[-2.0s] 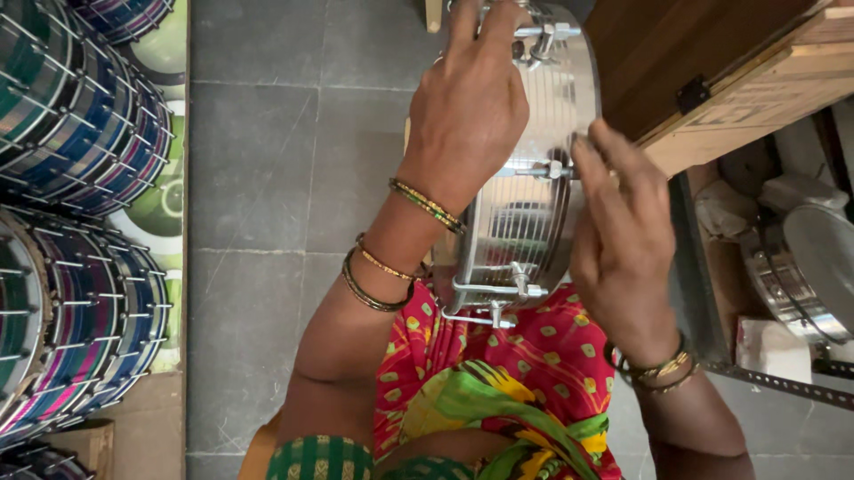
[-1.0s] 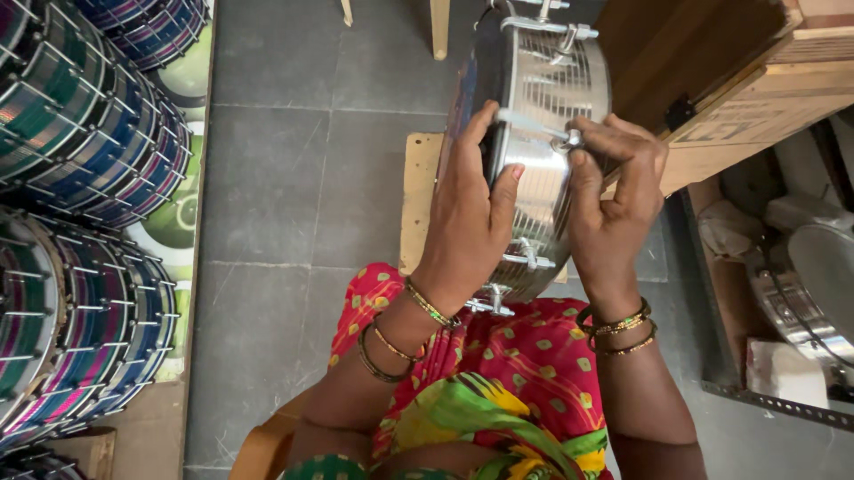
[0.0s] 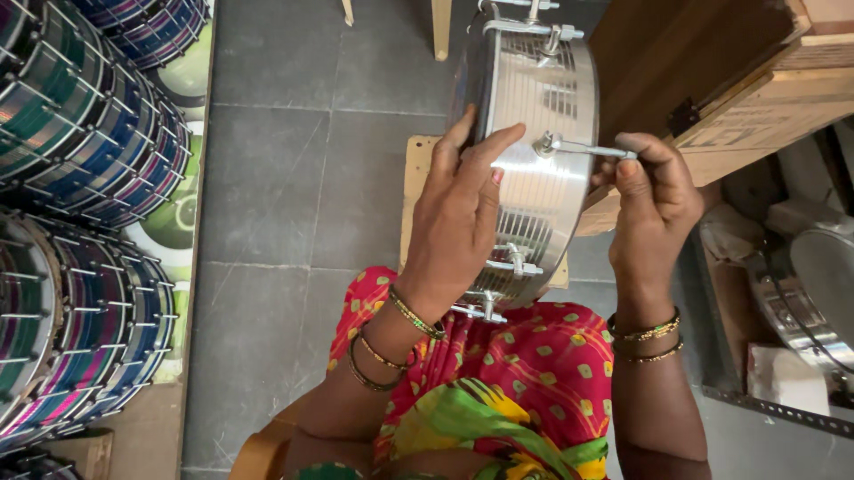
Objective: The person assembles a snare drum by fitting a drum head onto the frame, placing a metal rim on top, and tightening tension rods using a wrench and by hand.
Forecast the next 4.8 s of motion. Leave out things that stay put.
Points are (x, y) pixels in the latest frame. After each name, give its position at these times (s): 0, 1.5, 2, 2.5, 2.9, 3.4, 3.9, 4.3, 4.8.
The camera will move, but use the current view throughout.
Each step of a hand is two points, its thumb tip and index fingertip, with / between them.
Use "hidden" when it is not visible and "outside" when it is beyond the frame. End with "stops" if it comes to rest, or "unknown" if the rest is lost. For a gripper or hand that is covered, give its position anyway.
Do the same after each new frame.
silver metal snare drum: (528, 167) (508, 170) (501, 172) (490, 173) (499, 171) (500, 178) stops
hooked metal tension rod: (592, 151) (583, 114) (567, 132) (521, 137) (513, 137) stops
left hand: (494, 173)/(515, 125) (468, 185)/(517, 122) (462, 188)/(500, 118) (475, 137)/(466, 122) (469, 129)/(472, 112) (468, 128)/(473, 117) (470, 131)/(473, 117) (480, 133)/(482, 119) (475, 123)/(469, 130)
right hand: (623, 158)/(623, 141) (622, 103)/(647, 78) (592, 134)/(598, 119) (564, 155)/(568, 123) (553, 155)/(562, 131) (565, 158)/(564, 135) (564, 149)/(563, 129) (571, 148)/(567, 134) (558, 146)/(558, 126)

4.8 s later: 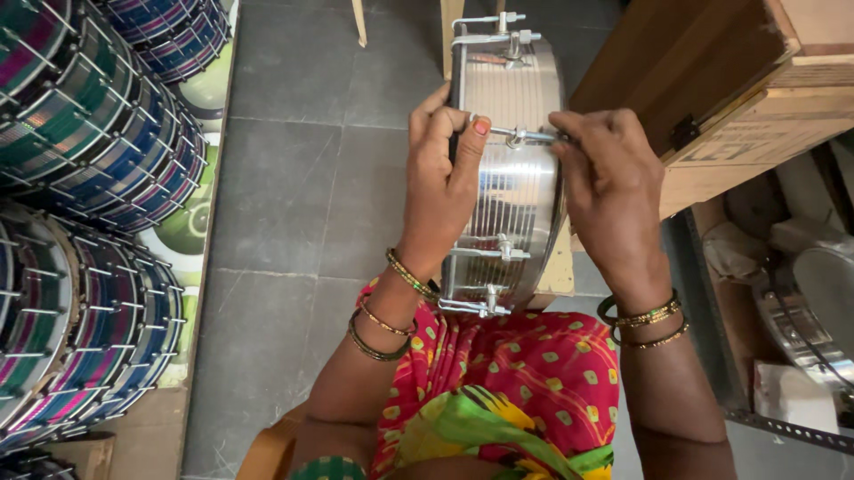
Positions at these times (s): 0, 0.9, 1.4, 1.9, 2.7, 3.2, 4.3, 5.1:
silver metal snare drum: (507, 173) (501, 170) (508, 171) (529, 173) (541, 176) stops
hooked metal tension rod: (515, 133) (501, 129) (521, 131) (542, 133) (561, 139) (561, 136) (553, 132) (552, 133)
left hand: (482, 122)/(476, 130) (491, 129)/(476, 102) (510, 121)/(491, 129) (532, 129)/(517, 134) (553, 138)/(547, 134) (549, 131)/(536, 131) (541, 126)/(528, 126) (540, 127)/(529, 126)
right hand: (558, 144)/(558, 125) (542, 145)/(538, 123) (554, 139)/(554, 119) (578, 142)/(579, 123) (596, 153)/(596, 132) (593, 155)/(604, 137) (593, 148)/(604, 127) (596, 151)/(599, 132)

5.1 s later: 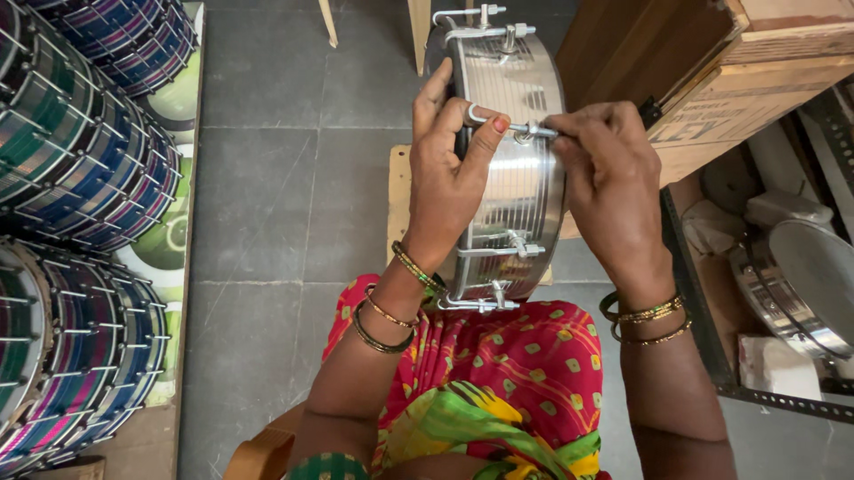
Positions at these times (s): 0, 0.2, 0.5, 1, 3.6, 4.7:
hooked metal tension rod: (514, 127) (515, 129) (513, 129) (513, 129) (490, 134) hidden
left hand: (501, 122)/(492, 122) (504, 123)/(492, 121) (501, 123)/(490, 121) (499, 122)/(489, 121) (504, 148)/(496, 121) unknown
right hand: (558, 142)/(559, 123) (560, 148)/(566, 118) (560, 146)/(564, 131) (559, 151)/(568, 137) (699, 136)/(691, 140) (575, 223)/(568, 224)

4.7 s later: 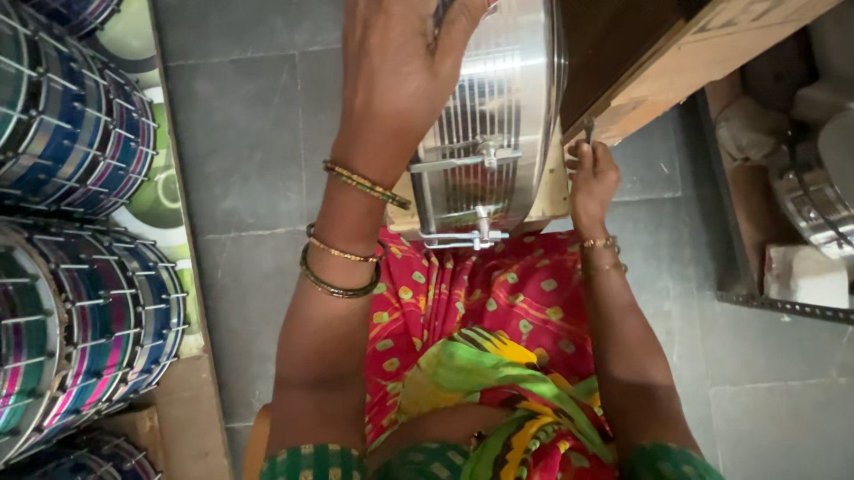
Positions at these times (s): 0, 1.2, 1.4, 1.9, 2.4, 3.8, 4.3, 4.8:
silver metal snare drum: hidden (499, 108) (499, 108) (495, 122) (498, 135) (476, 139) (470, 133) (461, 128)
steel open-end wrench: (588, 133) (591, 207) (609, 224) (594, 219) (575, 229) (687, 246) (592, 186) (556, 178)
right hand: (581, 143)/(574, 145) (593, 229)/(593, 188) (621, 243)/(626, 217) (582, 227)/(588, 203) (580, 242)/(579, 223) (764, 285)/(704, 280) (609, 135)/(595, 148) (563, 124)/(551, 136)

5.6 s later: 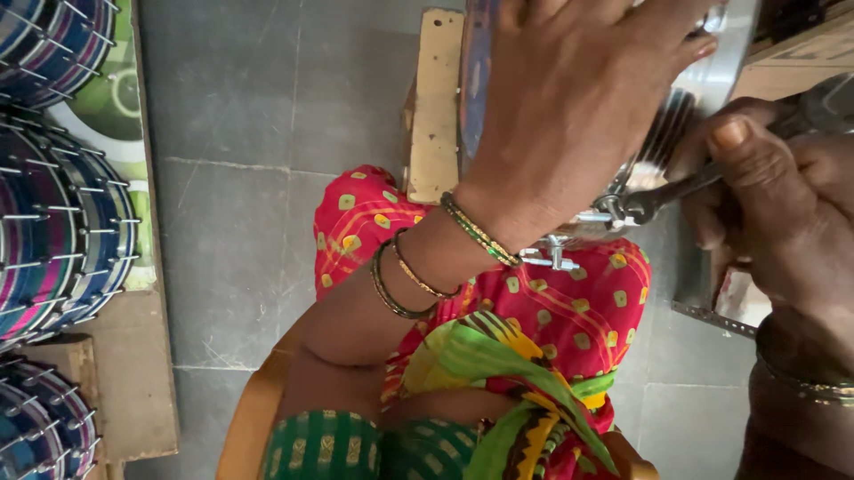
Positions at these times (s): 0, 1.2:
left hand: (710, 40)/outside (686, 62)/outside
right hand: (736, 121)/(684, 174) (743, 100)/(744, 75)

